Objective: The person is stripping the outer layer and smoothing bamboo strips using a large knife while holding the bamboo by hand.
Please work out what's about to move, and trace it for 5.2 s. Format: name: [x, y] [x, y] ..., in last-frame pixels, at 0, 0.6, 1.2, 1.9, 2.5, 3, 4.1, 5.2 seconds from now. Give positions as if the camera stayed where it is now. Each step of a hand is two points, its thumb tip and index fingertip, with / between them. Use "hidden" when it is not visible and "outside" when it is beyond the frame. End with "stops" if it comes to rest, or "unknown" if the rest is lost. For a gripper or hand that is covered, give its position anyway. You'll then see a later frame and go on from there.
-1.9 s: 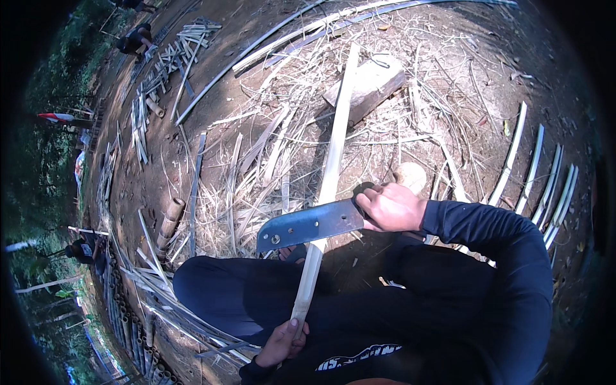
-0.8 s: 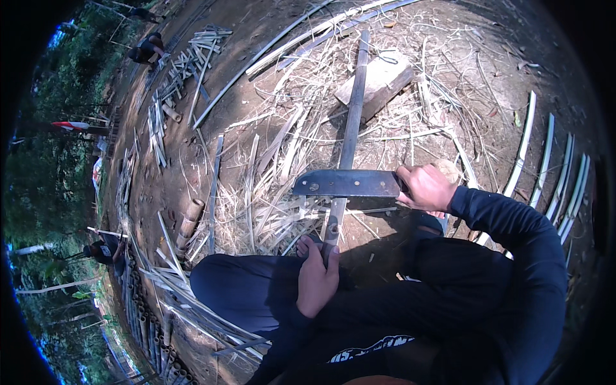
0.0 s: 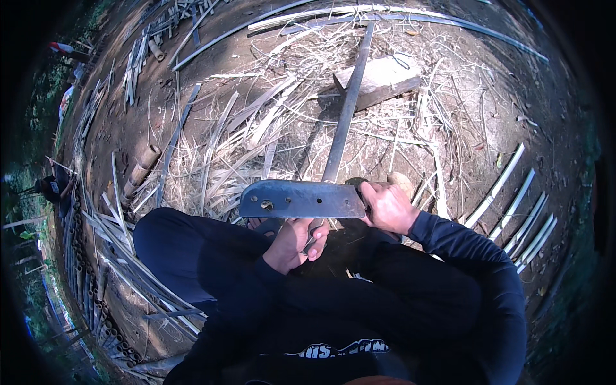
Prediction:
large knife with holes in the blade: [320, 200] [318, 195] [328, 177] [341, 142] [317, 184] [324, 190] [317, 184] [317, 187]
long flat bamboo strip: [338, 146] [333, 156] [335, 152] [323, 170] [319, 180] [322, 165] stops
left hand: [317, 204]/[321, 228] [315, 206]/[328, 218] [309, 214]/[324, 224] [286, 254]/[303, 263] [274, 282]/[285, 294] [296, 252]/[272, 239] [300, 244]/[292, 244] [271, 289]/[263, 285]
right hand: [363, 215]/[367, 195] [365, 204]/[373, 186] [371, 201]/[377, 180] [375, 178]/[384, 161] [359, 199]/[365, 181] [359, 213]/[368, 196] [358, 194]/[365, 178] [360, 195]/[367, 176]

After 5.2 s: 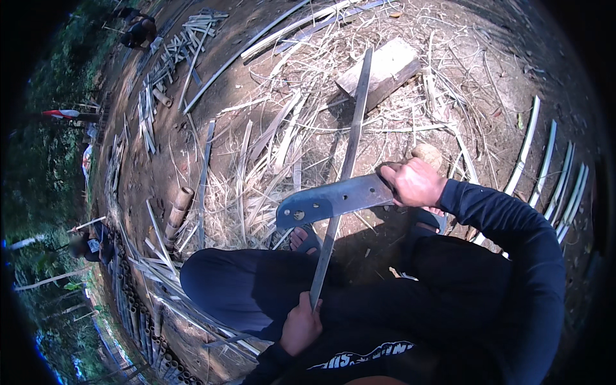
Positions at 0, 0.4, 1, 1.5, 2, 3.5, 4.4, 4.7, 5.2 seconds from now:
large knife with holes in the blade: [346, 196] [363, 131] [385, 70] [361, 99] [386, 58] [345, 144] [390, 57] [365, 88] [421, 87]
long flat bamboo strip: [345, 176] [345, 175] [343, 175] [337, 182] [330, 183] [340, 178] [349, 170] [340, 177] [351, 176]
left hand: [320, 303]/[311, 300] [319, 304]/[310, 301] [316, 307]/[310, 306] [315, 310]/[310, 313] [304, 312]/[299, 313] [319, 299]/[320, 310] [320, 297]/[323, 307] [317, 300]/[320, 314] [314, 298]/[319, 311]
right hand: [391, 195]/[393, 174] [400, 145]/[406, 133] [408, 89]/[420, 91] [396, 110]/[398, 103] [400, 70]/[405, 68] [386, 139]/[388, 130] [410, 73]/[421, 77] [397, 98]/[406, 95] [428, 110]/[437, 116]

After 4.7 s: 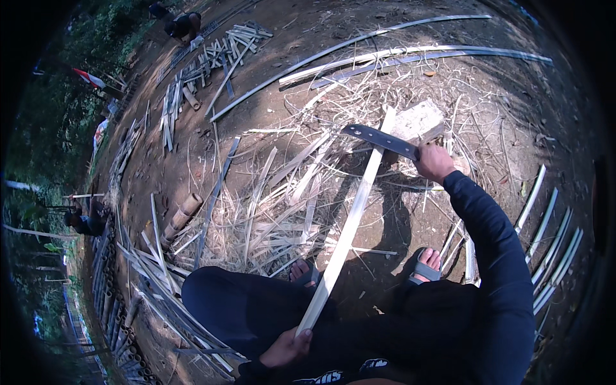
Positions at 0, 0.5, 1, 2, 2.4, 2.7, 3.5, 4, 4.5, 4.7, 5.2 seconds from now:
large knife with holes in the blade: [391, 143] [439, 151] [441, 209] [423, 205] stops
long flat bamboo strip: [352, 221] [364, 223] [255, 172] [203, 127] [177, 136] [167, 134] [126, 167] [118, 245] [230, 301] [234, 311] [304, 252]
left hand: [309, 330]/[309, 343] [307, 327]/[309, 340] [246, 249]/[264, 267] [209, 136]/[233, 148] [196, 142]/[216, 155] [196, 155]/[219, 160] [185, 197]/[212, 187] [236, 228]/[231, 205] [241, 327]/[205, 305] [239, 342]/[222, 321] [302, 274]/[310, 279]
right hand: [416, 157]/[424, 155] [440, 172]/[448, 178] [444, 231]/[456, 228] [331, 203]/[343, 215] [291, 283]/[288, 276] [302, 268]/[302, 262] [290, 245]/[291, 215] [307, 224]/[324, 219] [317, 199]/[344, 200] [321, 195]/[349, 193] [366, 106]/[379, 83]

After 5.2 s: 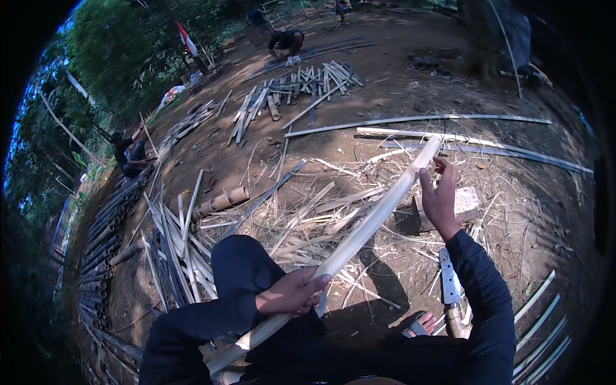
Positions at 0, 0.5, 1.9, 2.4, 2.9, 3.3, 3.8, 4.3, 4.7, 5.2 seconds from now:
large knife with holes in the blade: [450, 287] [450, 287] [448, 285] [449, 281] [415, 265] [409, 253] [426, 228] [433, 224] [416, 235] [429, 237]
long flat bamboo strip: [337, 261] [370, 276] [395, 272] [394, 259] [410, 245] [410, 246] [403, 255] [404, 254] [399, 255] [384, 256]
left hand: [329, 276]/[330, 287] [368, 261]/[356, 270] [357, 325]/[346, 322] [369, 304]/[357, 298] [365, 307]/[351, 305] [356, 312]/[348, 311] [357, 313]/[346, 319] [353, 311]/[342, 318] [347, 317]/[335, 324] [320, 313]/[306, 310]
right hand: [421, 172]/[435, 158] [433, 193]/[428, 202] [447, 320]/[461, 311] [448, 304]/[458, 304] [431, 301]/[440, 292] [425, 283]/[437, 276] [439, 261]/[450, 255] [449, 253]/[457, 248] [436, 263]/[447, 256] [435, 274]/[445, 271]

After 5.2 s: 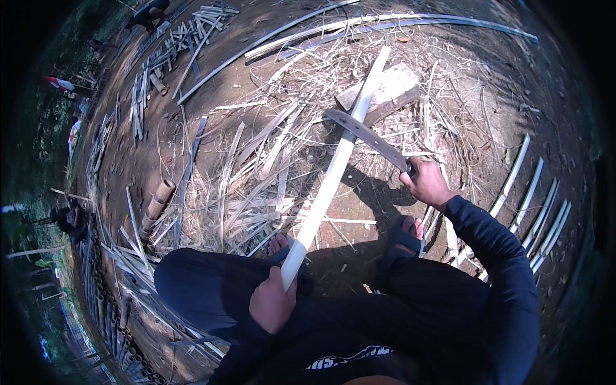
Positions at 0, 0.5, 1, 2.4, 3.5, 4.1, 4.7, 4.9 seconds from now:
large knife with holes in the blade: [375, 142] [331, 217] [346, 207] [345, 164] [349, 176] [337, 189] [336, 201] [343, 161]
long flat bamboo strip: [332, 181] [350, 165] [358, 155] [348, 153] [347, 145] [345, 157] [347, 163] [346, 154]
left hand: [295, 277]/[279, 283] [335, 245]/[319, 230] [342, 230]/[348, 240] [339, 232]/[342, 242] [338, 238]/[344, 245] [341, 234]/[349, 239] [342, 229]/[346, 244] [339, 230]/[343, 244]
right hand: [402, 175]/[411, 167] [366, 230]/[376, 209] [382, 214]/[391, 197] [378, 186]/[390, 173] [384, 196]/[391, 177] [376, 208]/[383, 189] [382, 195]/[388, 181] [382, 188]/[391, 174]

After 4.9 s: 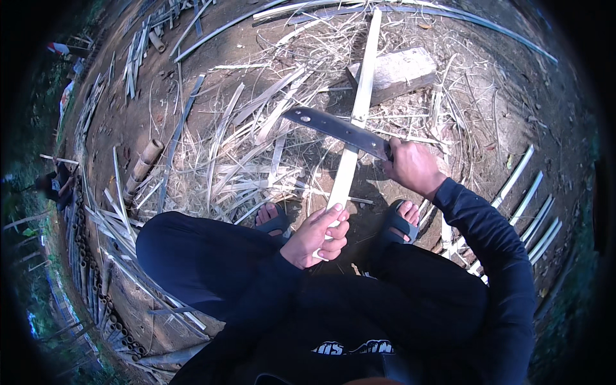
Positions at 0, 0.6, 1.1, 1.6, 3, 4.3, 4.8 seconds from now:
large knife with holes in the blade: [350, 134] [353, 129] [369, 128] [416, 83] [428, 166] [412, 157] [418, 154]
long flat bamboo strip: [356, 127] [353, 142] [350, 153] [347, 159] [285, 75] [331, 181] [338, 178]
left hand: [340, 207]/[342, 222] [338, 207]/[342, 220] [333, 218]/[335, 231] [308, 249]/[310, 262] [388, 228]/[378, 206] [336, 173]/[333, 192] [336, 222]/[318, 223]
right hand: [387, 169]/[398, 156] [389, 165]/[396, 153] [401, 147]/[408, 139] [433, 114]/[442, 118] [335, 128]/[336, 142] [429, 189]/[436, 169] [432, 175]/[443, 157]

